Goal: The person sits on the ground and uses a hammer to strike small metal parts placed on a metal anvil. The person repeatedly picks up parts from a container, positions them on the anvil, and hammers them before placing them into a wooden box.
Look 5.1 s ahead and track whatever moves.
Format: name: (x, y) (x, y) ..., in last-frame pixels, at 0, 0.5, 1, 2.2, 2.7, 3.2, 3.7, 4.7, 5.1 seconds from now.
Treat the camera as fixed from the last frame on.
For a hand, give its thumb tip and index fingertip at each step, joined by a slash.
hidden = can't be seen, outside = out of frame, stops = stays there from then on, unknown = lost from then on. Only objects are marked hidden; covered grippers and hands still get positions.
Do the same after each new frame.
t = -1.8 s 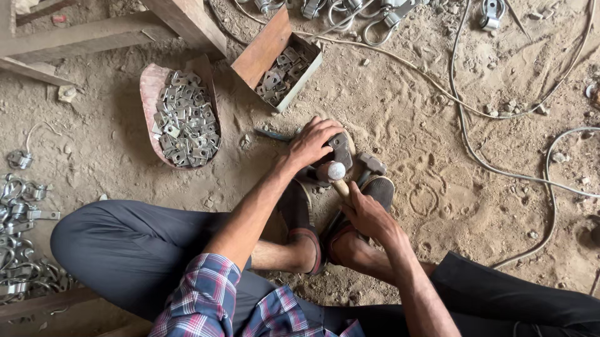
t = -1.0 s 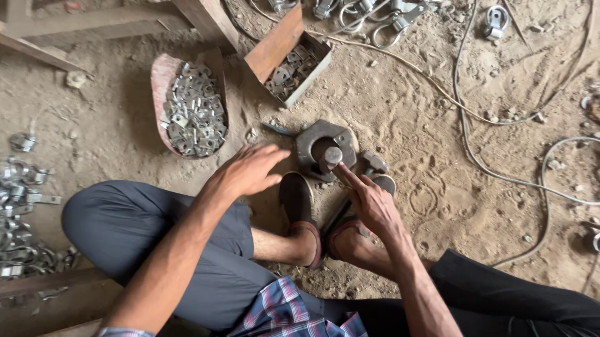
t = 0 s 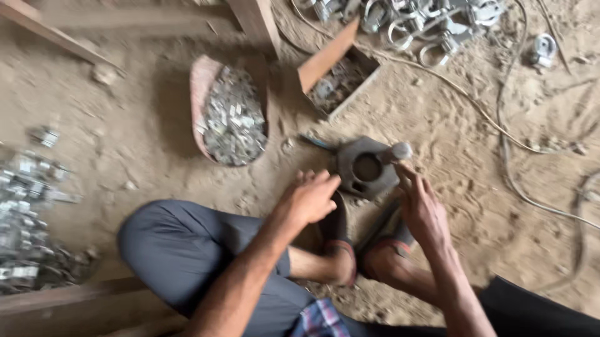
hammer with wooden handle: (398, 162) (403, 164) (419, 150) (394, 162) (395, 161) (423, 145) (419, 153) (417, 154) (412, 156)
left hand: (333, 206)/(333, 181) (333, 209)/(337, 183) (338, 209)/(342, 180) (339, 215)/(341, 189) (344, 216)/(347, 192) (341, 218)/(346, 191) (343, 217)/(348, 189) (345, 217)/(349, 187) (341, 225)/(345, 198)
right hand: (401, 194)/(403, 169) (412, 203)/(410, 168) (417, 183)/(418, 155) (396, 199)/(399, 165) (398, 199)/(402, 167) (417, 180)/(433, 151) (416, 185)/(427, 157) (416, 188)/(425, 159) (410, 192)/(415, 159)

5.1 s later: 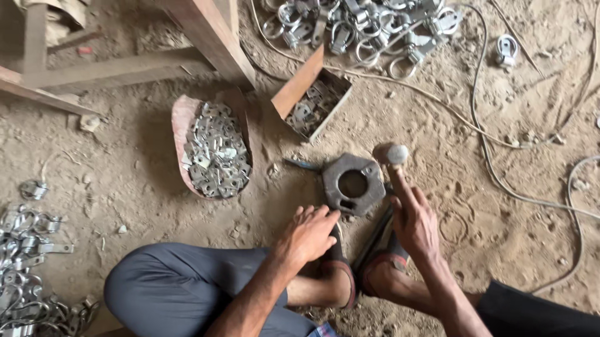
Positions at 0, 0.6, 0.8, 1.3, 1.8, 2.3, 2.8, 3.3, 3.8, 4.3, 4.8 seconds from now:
hammer with wooden handle: (394, 167) (386, 168) (384, 168) (381, 169) (381, 169) (383, 167) (384, 167) (385, 166) (383, 168) (384, 170) (385, 166)

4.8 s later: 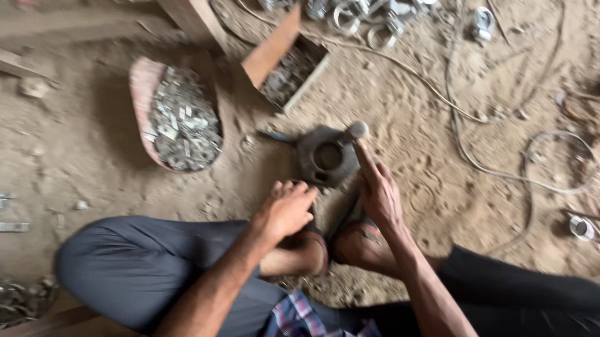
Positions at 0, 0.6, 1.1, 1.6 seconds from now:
hammer with wooden handle: (357, 141) (351, 152) (365, 141) (354, 149)
right hand: (361, 178)/(360, 145) (360, 182)/(355, 152) (364, 176)/(373, 147) (358, 183)/(356, 150)

